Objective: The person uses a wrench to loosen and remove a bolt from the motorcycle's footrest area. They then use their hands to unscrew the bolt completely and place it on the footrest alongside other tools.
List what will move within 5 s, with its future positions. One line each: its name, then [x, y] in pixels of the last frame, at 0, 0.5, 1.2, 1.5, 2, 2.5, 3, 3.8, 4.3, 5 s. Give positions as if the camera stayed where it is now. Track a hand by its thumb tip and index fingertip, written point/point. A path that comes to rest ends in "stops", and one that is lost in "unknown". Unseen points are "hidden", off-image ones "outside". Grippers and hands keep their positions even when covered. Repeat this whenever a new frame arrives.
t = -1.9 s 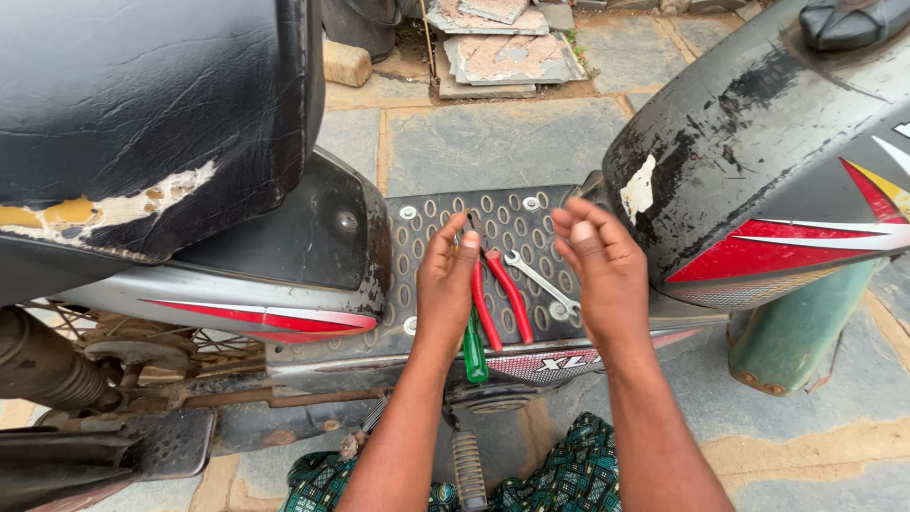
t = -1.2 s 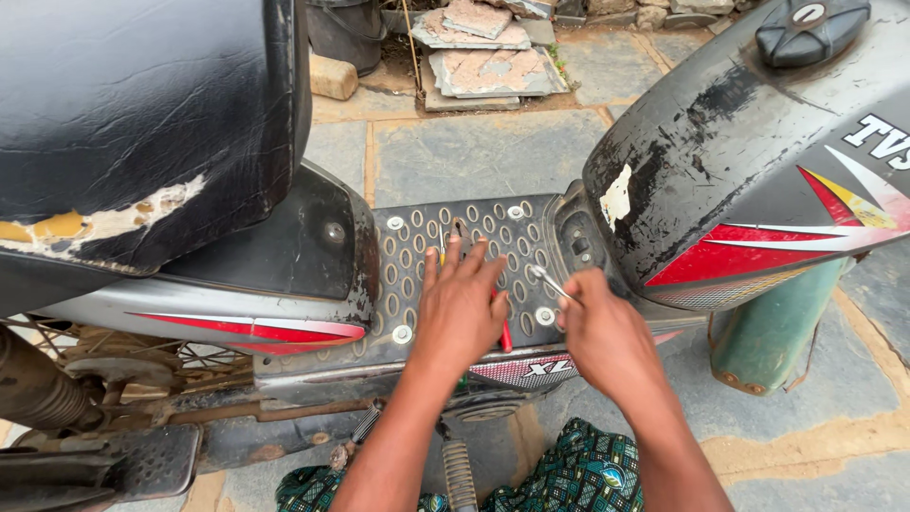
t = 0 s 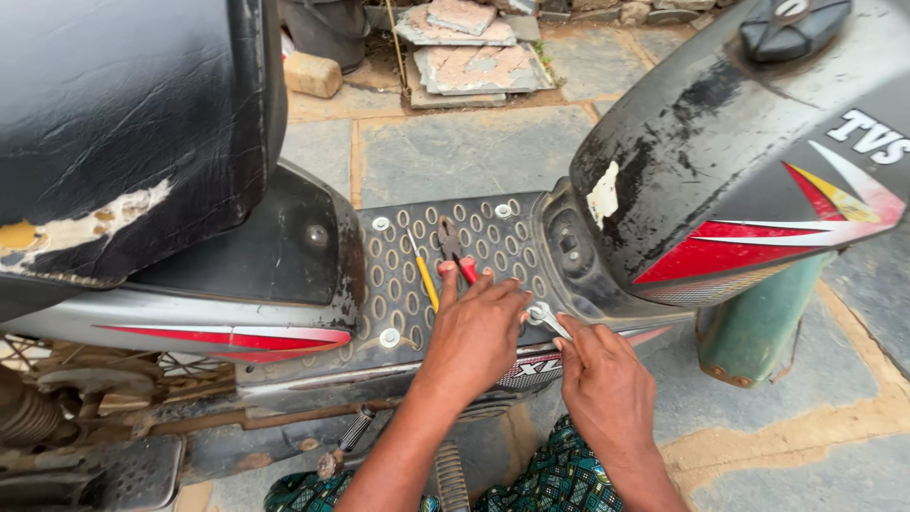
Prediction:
silver open-end wrench: [563, 331] [531, 280] [549, 274] [572, 323] [563, 339] [559, 332] [556, 338] [551, 335] [565, 330] [557, 319]
left hand: [520, 319]/[527, 296] [496, 281]/[472, 257] [502, 290]/[485, 264] [512, 295]/[505, 271] [505, 290]/[503, 267] [501, 280]/[492, 263] [503, 277]/[496, 273] [506, 293]/[496, 287] [506, 319]/[502, 290] [515, 321]/[531, 298]
right hand: [559, 340]/[562, 313] [529, 290]/[533, 265] [548, 288]/[551, 263] [573, 338]/[573, 310] [560, 357]/[560, 327] [564, 355]/[556, 328] [564, 351]/[553, 330] [559, 345]/[549, 324] [577, 352]/[559, 317] [572, 340]/[549, 305]

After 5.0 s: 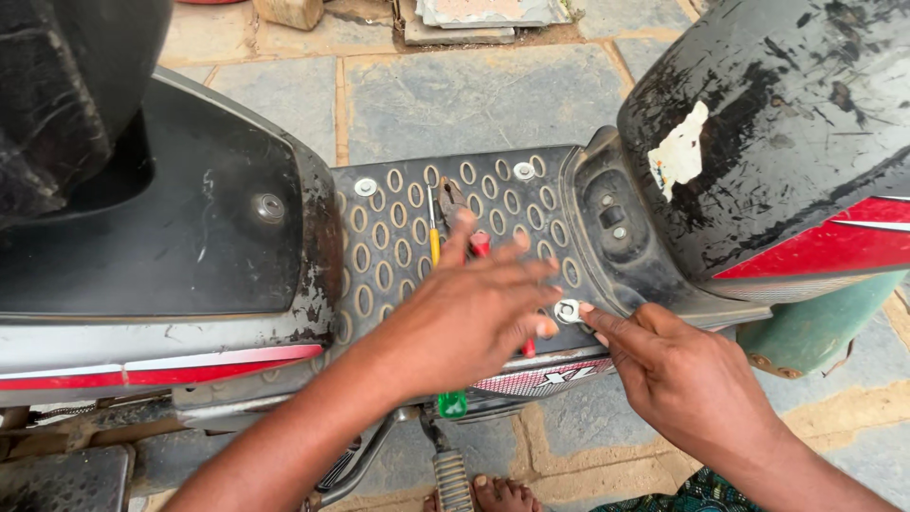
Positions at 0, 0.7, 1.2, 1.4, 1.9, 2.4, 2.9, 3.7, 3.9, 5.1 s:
silver open-end wrench: [593, 326] [607, 322] [597, 336] [594, 337] [594, 336] [587, 326] [603, 347] [586, 370] [577, 371] [587, 349]
left hand: [538, 328]/[558, 295] [559, 362]/[560, 317] [513, 357]/[558, 319] [544, 365]/[561, 299] [522, 337]/[564, 315] [543, 357]/[580, 323] [549, 356]/[571, 313] [543, 346]/[558, 310] stops
right hand: [608, 351]/[578, 304] [629, 343]/[606, 309] [619, 379]/[600, 328] [610, 390]/[594, 329] [606, 387]/[590, 326] [616, 374]/[594, 328] [608, 388]/[589, 318] [579, 405]/[577, 327] [563, 400]/[562, 313] [599, 401]/[588, 354]

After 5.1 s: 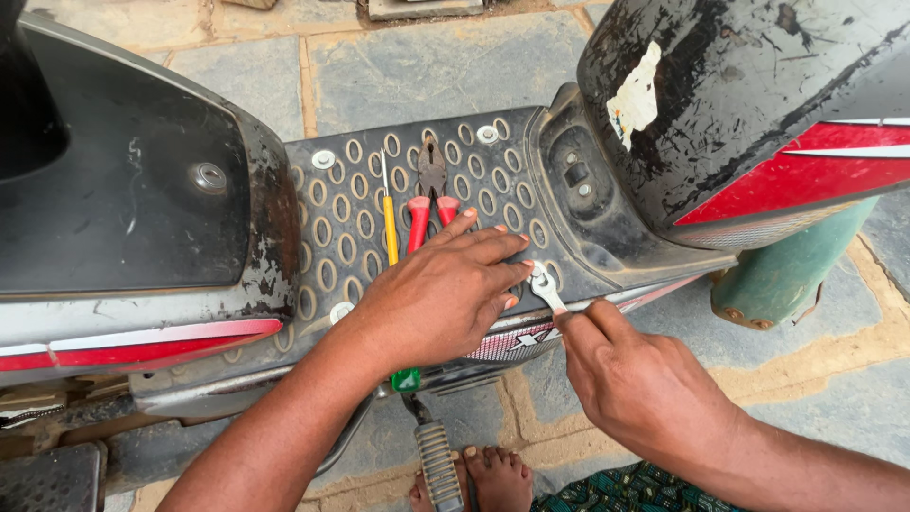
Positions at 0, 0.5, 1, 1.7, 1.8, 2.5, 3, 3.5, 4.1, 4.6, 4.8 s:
silver open-end wrench: [557, 306] [550, 298] [565, 309] [559, 305] [560, 306] [586, 274] [598, 273] [572, 311] [558, 309] [560, 320] [559, 321]
left hand: [506, 304]/[526, 270] [505, 303]/[527, 260] [511, 299]/[533, 265] [499, 365]/[536, 261] [498, 364]/[536, 260] [501, 359]/[532, 262] [503, 361]/[538, 258] [506, 359]/[528, 259] [504, 356]/[539, 251] [504, 350]/[536, 261] [502, 352]/[536, 260]
right hand: [570, 356]/[559, 311] [558, 343]/[554, 312] [557, 335]/[570, 296] [564, 344]/[567, 312] [565, 344]/[566, 307] [610, 287]/[623, 273] [633, 293]/[638, 268] [600, 366]/[582, 323] [571, 357]/[556, 321] [548, 357]/[555, 314] [549, 369]/[550, 302]

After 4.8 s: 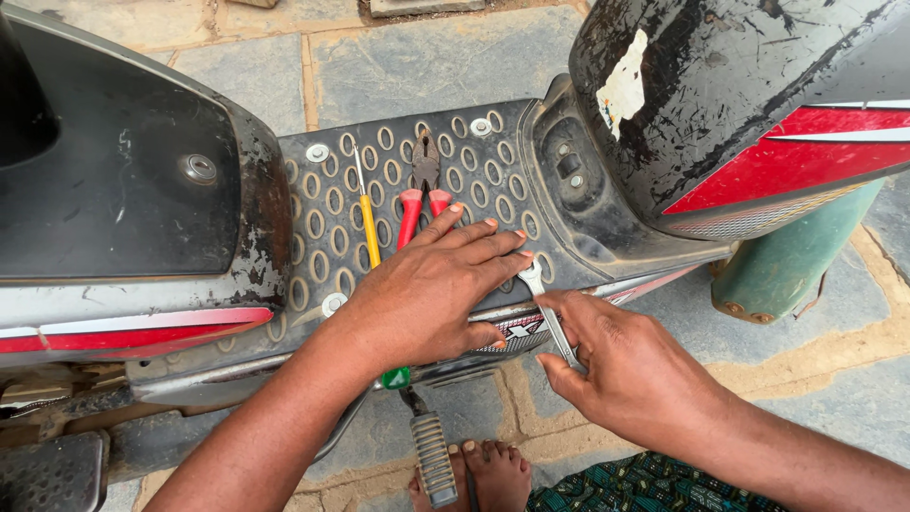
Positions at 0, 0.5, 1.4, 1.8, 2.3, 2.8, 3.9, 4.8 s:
silver open-end wrench: [549, 316] [538, 295] [537, 298] [536, 293] [533, 293] [537, 296] [540, 285] [537, 288]
left hand: [492, 347]/[526, 255] [496, 342]/[530, 251] [496, 346]/[524, 259] [496, 345]/[526, 256] [495, 342]/[523, 257] [495, 338]/[523, 245] [503, 329]/[524, 245] [502, 331]/[526, 253]
right hand: [538, 364]/[541, 298] [545, 349]/[533, 295] [551, 349]/[531, 296] [546, 354]/[533, 295] [545, 357]/[531, 292] [536, 341]/[544, 297] [545, 336]/[544, 290] [551, 337]/[540, 291]

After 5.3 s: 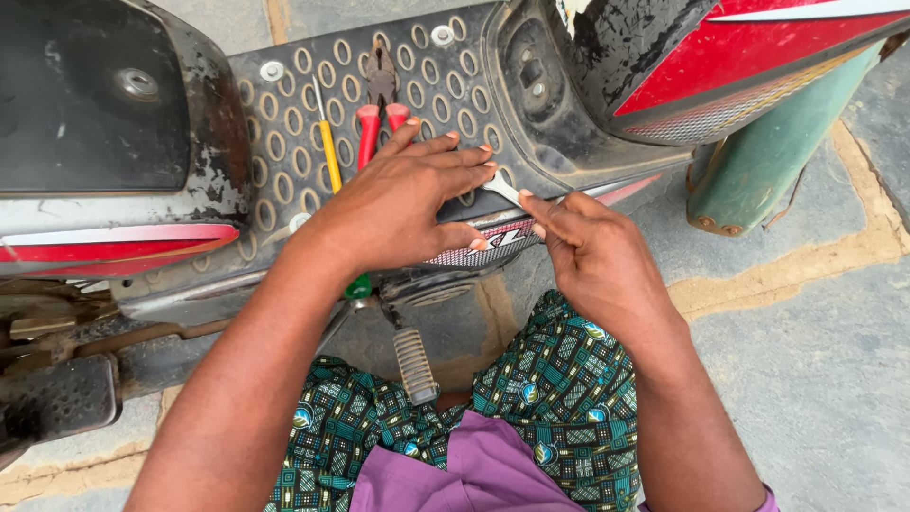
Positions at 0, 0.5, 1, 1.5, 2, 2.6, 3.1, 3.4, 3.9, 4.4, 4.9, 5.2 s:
silver open-end wrench: [515, 198] [524, 196] [519, 212] [497, 210] [495, 204] [517, 196] [530, 225] [506, 222] [496, 210] [503, 201] [521, 198] [523, 229]
left hand: [476, 250]/[490, 170] [477, 246]/[476, 152] [472, 243]/[450, 139] [470, 246]/[489, 169] [469, 253]/[487, 171] [473, 255]/[480, 180] [473, 256]/[483, 170] [473, 252]/[491, 173] [473, 254]/[503, 172] stops
right hand: [543, 230]/[518, 195] [559, 222]/[533, 188] [533, 249]/[529, 208] [494, 256]/[501, 215] [489, 258]/[500, 212] [549, 229]/[524, 196] [550, 263]/[537, 227] [515, 267]/[513, 225] [498, 257]/[502, 213] [523, 251]/[511, 204] [564, 227]/[531, 195] [544, 268]/[531, 225]

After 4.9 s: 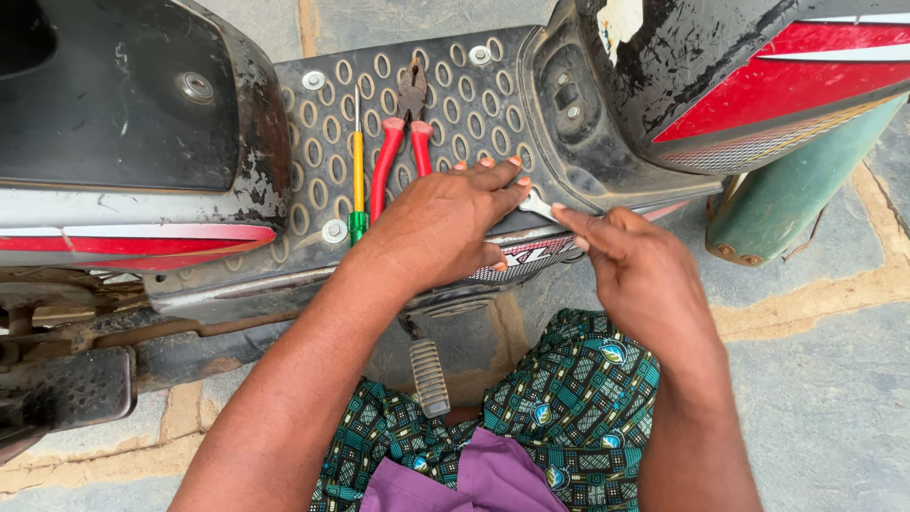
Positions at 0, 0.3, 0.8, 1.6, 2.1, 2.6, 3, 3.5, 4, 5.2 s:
silver open-end wrench: [547, 212] [548, 243] [534, 235] [529, 228] [528, 225] [529, 225] [533, 225] [546, 224] [549, 240] [517, 238]
right hand: [589, 243]/[557, 210] [567, 283]/[557, 240] [538, 283]/[540, 235] [531, 276]/[537, 231] [528, 272]/[533, 227] [531, 274]/[533, 230] [545, 273]/[541, 226] [573, 261]/[549, 216] [565, 281]/[555, 235] [504, 274]/[521, 226]

